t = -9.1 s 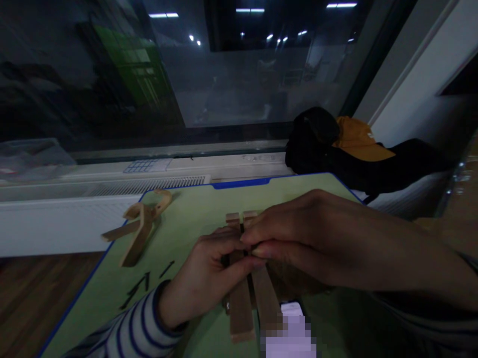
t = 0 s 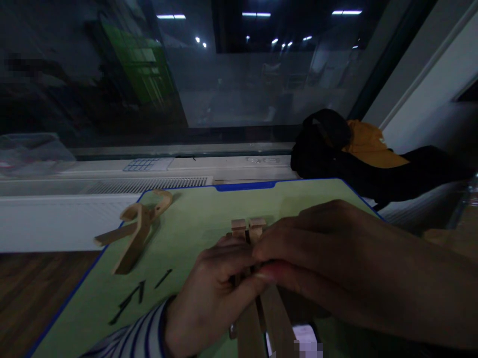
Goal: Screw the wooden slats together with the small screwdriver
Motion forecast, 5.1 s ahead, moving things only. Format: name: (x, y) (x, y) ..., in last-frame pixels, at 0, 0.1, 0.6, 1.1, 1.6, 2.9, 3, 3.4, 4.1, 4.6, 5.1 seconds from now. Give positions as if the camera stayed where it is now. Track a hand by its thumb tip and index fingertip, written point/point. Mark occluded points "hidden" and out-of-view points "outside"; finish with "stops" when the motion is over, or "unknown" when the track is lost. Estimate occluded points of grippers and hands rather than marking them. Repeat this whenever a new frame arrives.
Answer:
small black screwdriver: (258, 266) (256, 264) (259, 263) (257, 264) (255, 266) hidden hidden hidden (262, 254) (260, 257) hidden
left hand: (269, 272)/(269, 286) (268, 269)/(270, 269) (271, 265)/(268, 267) (272, 276)/(267, 284) (269, 267)/(269, 265) (266, 270)/(269, 275) (266, 268)/(266, 279) (271, 268)/(271, 277) (270, 270)/(267, 279) (266, 266)/(267, 269) (266, 268)/(270, 287)
right hand: (272, 276)/(253, 267) (272, 273)/(256, 265) (277, 281)/(259, 280) (280, 278)/(251, 275) (272, 274)/(263, 273) (272, 275)/(262, 274) (266, 277)/(266, 277) (272, 270)/(267, 276) (271, 269)/(261, 254) (270, 268)/(259, 273) (270, 267)/(258, 262)

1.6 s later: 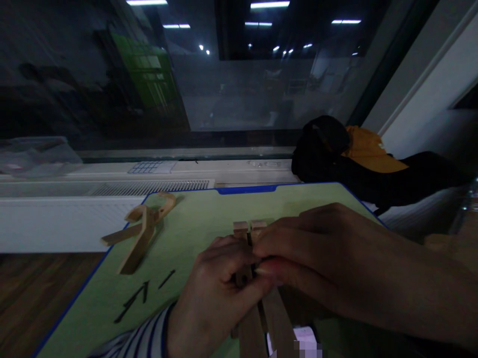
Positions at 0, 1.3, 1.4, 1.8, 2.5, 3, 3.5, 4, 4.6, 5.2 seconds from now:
small black screwdriver: (257, 266) hidden hidden hidden (264, 255) (262, 258) hidden hidden (261, 266) hidden
left hand: (270, 268)/(271, 267) (267, 271)/(270, 276) (267, 269)/(267, 280) (272, 269)/(272, 278) (271, 272)/(269, 280) (267, 267)/(269, 270) (267, 269)/(272, 287) (266, 268)/(263, 284) (269, 269)/(271, 274) (275, 278)/(270, 298)
right hand: (273, 274)/(265, 273) (273, 275)/(264, 274) (267, 276)/(268, 277) (274, 270)/(269, 276) (272, 269)/(263, 255) (271, 268)/(261, 273) (272, 268)/(259, 263) (269, 271)/(258, 260) (278, 268)/(257, 277) (279, 280)/(277, 286)

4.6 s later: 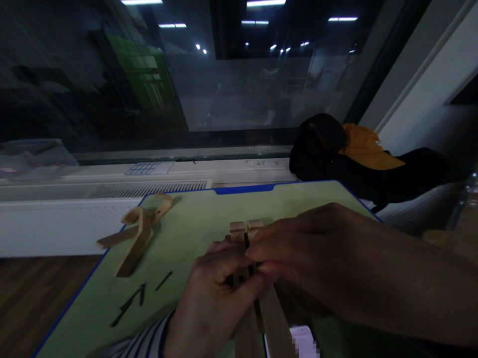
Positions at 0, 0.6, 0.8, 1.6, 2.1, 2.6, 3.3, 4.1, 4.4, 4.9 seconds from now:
left hand: (266, 269)/(267, 273) (271, 277)/(266, 298) (265, 270)/(267, 280) (266, 271)/(265, 280) (261, 270)/(258, 298) (261, 271)/(262, 281) (263, 274)/(257, 303) (267, 269)/(271, 273) (267, 273)/(264, 297) (264, 267)/(271, 263)
right hand: (273, 267)/(252, 277) (275, 280)/(272, 286) (272, 274)/(260, 263) (273, 276)/(254, 280) (269, 272)/(273, 275) (263, 280)/(250, 273) (264, 273)/(264, 276) (277, 278)/(260, 284) (271, 272)/(262, 273) (265, 261)/(262, 254)

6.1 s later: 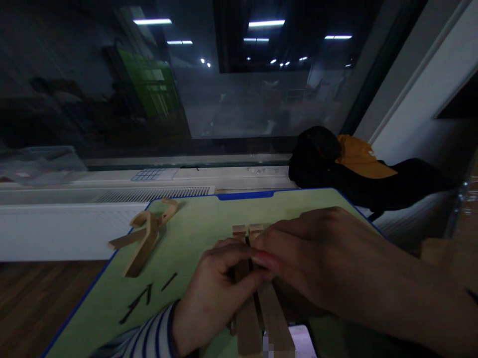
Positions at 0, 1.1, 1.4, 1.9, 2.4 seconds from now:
left hand: (263, 268)/(269, 270) (259, 267)/(270, 279) (258, 269)/(263, 275) (261, 272)/(268, 284) (257, 271)/(260, 279)
right hand: (268, 262)/(263, 260) (269, 267)/(274, 277) (261, 267)/(257, 262) (266, 264)/(270, 269) (260, 271)/(264, 269)

